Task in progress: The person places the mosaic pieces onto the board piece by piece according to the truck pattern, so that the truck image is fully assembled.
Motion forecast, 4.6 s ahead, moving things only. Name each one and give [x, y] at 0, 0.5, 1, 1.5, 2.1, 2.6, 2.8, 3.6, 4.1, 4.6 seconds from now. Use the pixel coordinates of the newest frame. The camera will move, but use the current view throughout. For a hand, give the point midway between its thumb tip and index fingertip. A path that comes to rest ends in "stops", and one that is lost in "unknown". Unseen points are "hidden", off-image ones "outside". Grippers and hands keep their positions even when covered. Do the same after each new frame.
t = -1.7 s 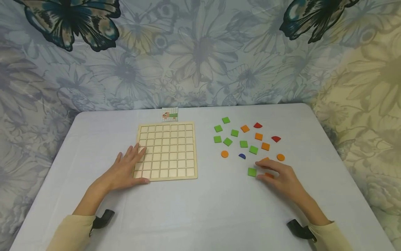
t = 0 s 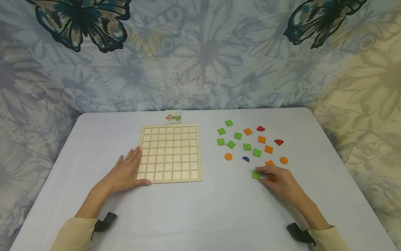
green square tile: [256, 175] [254, 174] [248, 173] [239, 166] [231, 160] [217, 160] [211, 162] [201, 155] [197, 148] [194, 150]
right hand: [264, 178] [262, 177] [255, 176] [247, 168] [239, 162] [224, 162] [217, 163] [207, 156] [203, 149] [198, 150]

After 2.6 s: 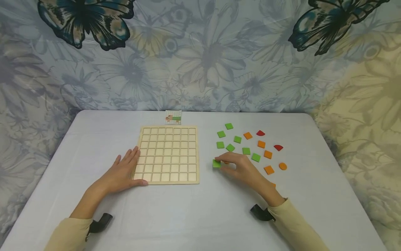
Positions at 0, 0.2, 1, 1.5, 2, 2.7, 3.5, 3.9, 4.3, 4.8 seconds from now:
green square tile: [217, 164] [210, 165] [200, 158] [197, 151] [193, 152] stops
right hand: [224, 166] [217, 167] [206, 159] [202, 152] [198, 153] [197, 153] [198, 152] [202, 151] [212, 148] [224, 146]

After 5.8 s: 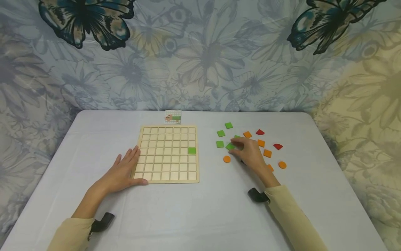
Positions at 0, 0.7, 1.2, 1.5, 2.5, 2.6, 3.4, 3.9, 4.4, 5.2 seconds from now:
green square tile: [231, 146] [230, 146] [230, 145] [225, 143] [208, 151] [206, 152] [196, 158] [194, 158] stops
right hand: [236, 146] [236, 146] [236, 144] [232, 144] [214, 151] [212, 152] [202, 158] [199, 159] [198, 160] [203, 155]

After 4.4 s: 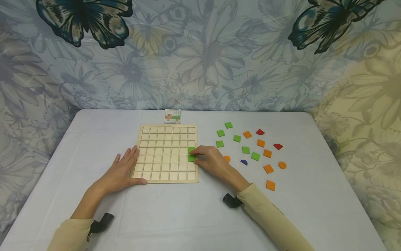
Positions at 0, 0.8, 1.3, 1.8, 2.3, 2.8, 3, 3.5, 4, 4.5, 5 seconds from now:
green square tile: [219, 144] [219, 144] [219, 144] [219, 144] [219, 144] [219, 145] [219, 144] [215, 144] [208, 146] [201, 148] [194, 150]
right hand: [197, 159] [202, 154] [213, 150] [223, 144] [225, 144] [224, 144] [224, 144] [220, 144] [213, 146] [206, 148] [199, 150]

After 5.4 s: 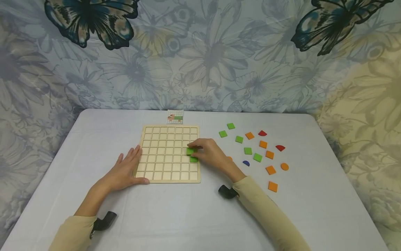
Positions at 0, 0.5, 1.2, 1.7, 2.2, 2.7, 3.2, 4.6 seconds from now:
right hand: [194, 152] [190, 152] [189, 151] [191, 150] [203, 149] [210, 150] [219, 150] [251, 149]

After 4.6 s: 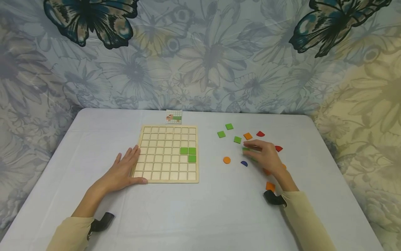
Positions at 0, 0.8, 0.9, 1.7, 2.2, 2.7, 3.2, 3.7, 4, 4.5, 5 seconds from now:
green square tile: [246, 150] [246, 151] [245, 150] [237, 145] [226, 146] [217, 147] [207, 148] [202, 149] [199, 151] [192, 155] [185, 157]
right hand: [250, 149] [252, 151] [251, 151] [243, 145] [232, 146] [223, 147] [213, 149] [207, 149] [204, 151] [196, 155] [189, 158]

